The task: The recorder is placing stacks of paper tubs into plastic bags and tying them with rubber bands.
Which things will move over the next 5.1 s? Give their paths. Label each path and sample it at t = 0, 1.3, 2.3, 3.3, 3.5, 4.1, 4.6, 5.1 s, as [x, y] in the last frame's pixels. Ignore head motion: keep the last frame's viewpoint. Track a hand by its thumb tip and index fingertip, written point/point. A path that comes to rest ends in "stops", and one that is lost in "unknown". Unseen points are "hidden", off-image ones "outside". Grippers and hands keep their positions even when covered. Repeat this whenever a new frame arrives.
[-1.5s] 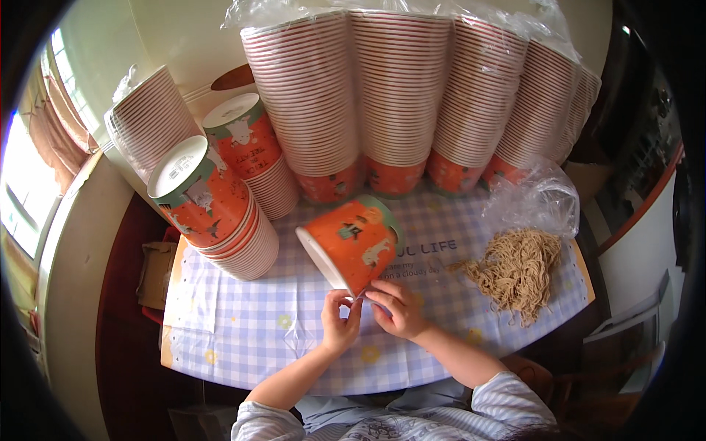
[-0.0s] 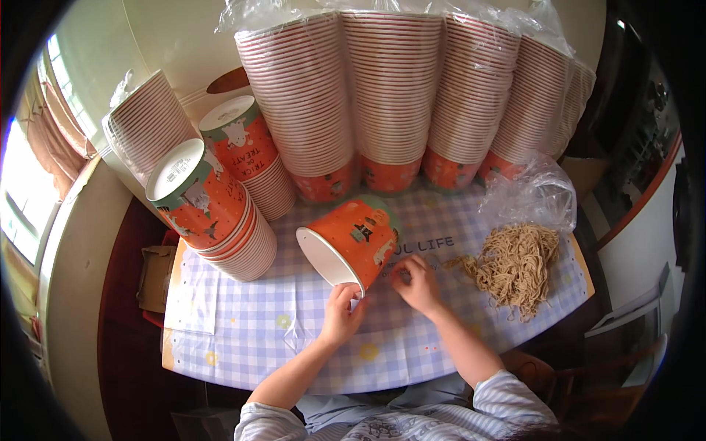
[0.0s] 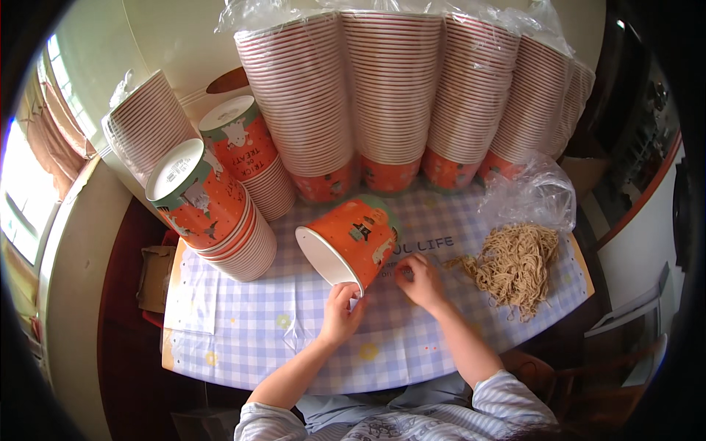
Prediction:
piece of tan twine: [386, 278] [371, 289] [373, 290] [374, 292] [373, 291] hidden hidden [365, 292]
left hand: [364, 300]/[363, 290] [363, 299]/[361, 290] [365, 304]/[365, 291] [367, 304]/[365, 291] [368, 303]/[365, 291] [361, 301]/[365, 298] [362, 300]/[361, 299] [343, 296]/[345, 296]
right hand: [398, 271]/[401, 268] [381, 290]/[378, 285] [380, 288]/[379, 284] [379, 293]/[381, 288] [378, 295]/[380, 289] [377, 300]/[378, 291] [372, 306]/[377, 293] [375, 292]/[384, 282]

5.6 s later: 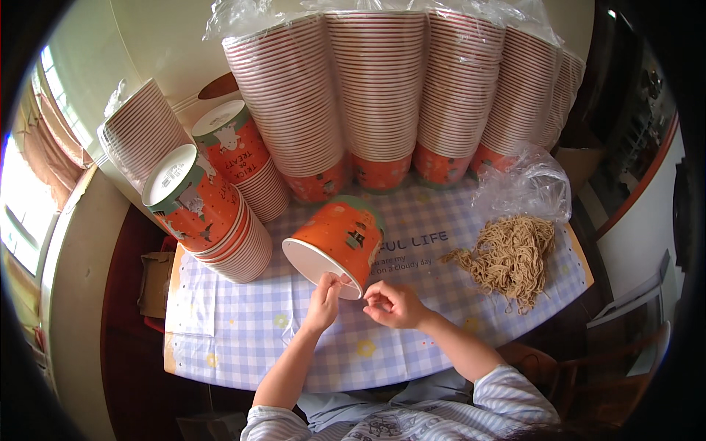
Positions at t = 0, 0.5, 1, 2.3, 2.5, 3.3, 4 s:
piece of tan twine: [349, 286] [337, 281] [362, 287] [364, 309] [364, 308] [362, 301] [359, 298]
left hand: [335, 283]/[339, 282] [328, 281]/[333, 281] [344, 299]/[347, 299] [365, 314]/[368, 305] [364, 311]/[365, 306] [357, 301]/[358, 301] [354, 299]/[349, 295]
right hand: [366, 310]/[369, 299] [357, 309]/[368, 300] [366, 291]/[375, 285] [381, 319]/[376, 319] [380, 318]/[376, 319] [364, 307]/[370, 301] [359, 322]/[364, 314]

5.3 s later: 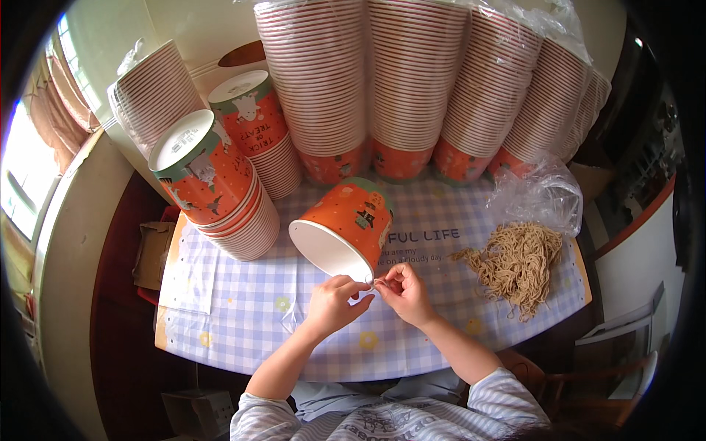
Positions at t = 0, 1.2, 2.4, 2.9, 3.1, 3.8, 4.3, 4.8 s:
left hand: [367, 296]/[366, 291] [365, 291]/[369, 284] [362, 294]/[365, 286] [363, 297]/[362, 277] [366, 299]/[365, 279] [367, 298]/[362, 280] [367, 299]/[361, 277] [368, 297]/[361, 274]
right hand: [378, 286]/[388, 279] [375, 289]/[385, 282] [376, 289]/[385, 284] [377, 291]/[384, 287] [378, 292]/[384, 287] [378, 291]/[384, 287] [381, 295]/[385, 287] [375, 296]/[376, 292]

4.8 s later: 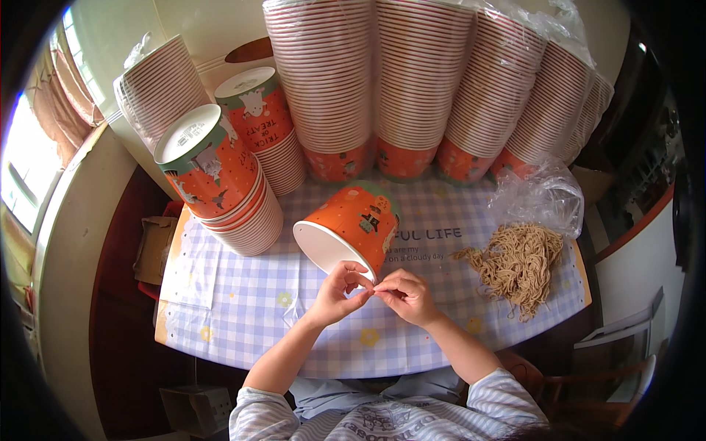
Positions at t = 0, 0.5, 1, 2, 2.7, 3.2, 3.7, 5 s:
left hand: [370, 294]/[364, 271] [366, 293]/[370, 287] [368, 293]/[369, 286] stops

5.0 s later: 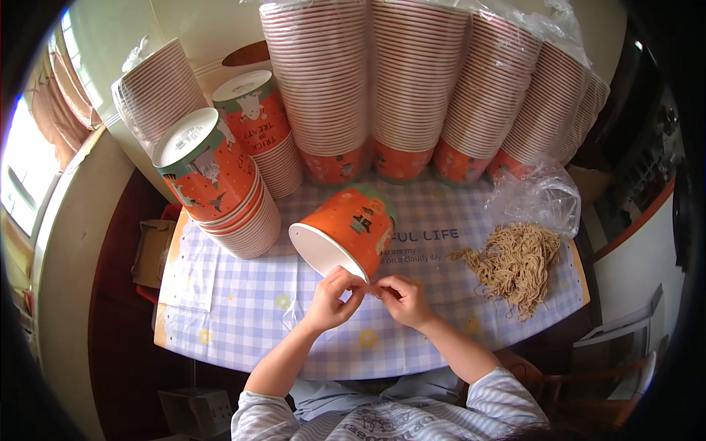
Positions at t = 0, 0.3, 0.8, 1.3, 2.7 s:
piece of tan twine: [370, 288] [372, 294] [370, 291] [369, 290] [366, 310]
left hand: [360, 292]/[362, 287] [366, 293]/[363, 290] [362, 290]/[363, 287] [361, 287]/[363, 286] [345, 292]/[354, 277]
right hand: [376, 292]/[376, 288] [370, 301]/[381, 291] [377, 296]/[379, 294] [377, 298]/[377, 296] [374, 323]/[371, 323]

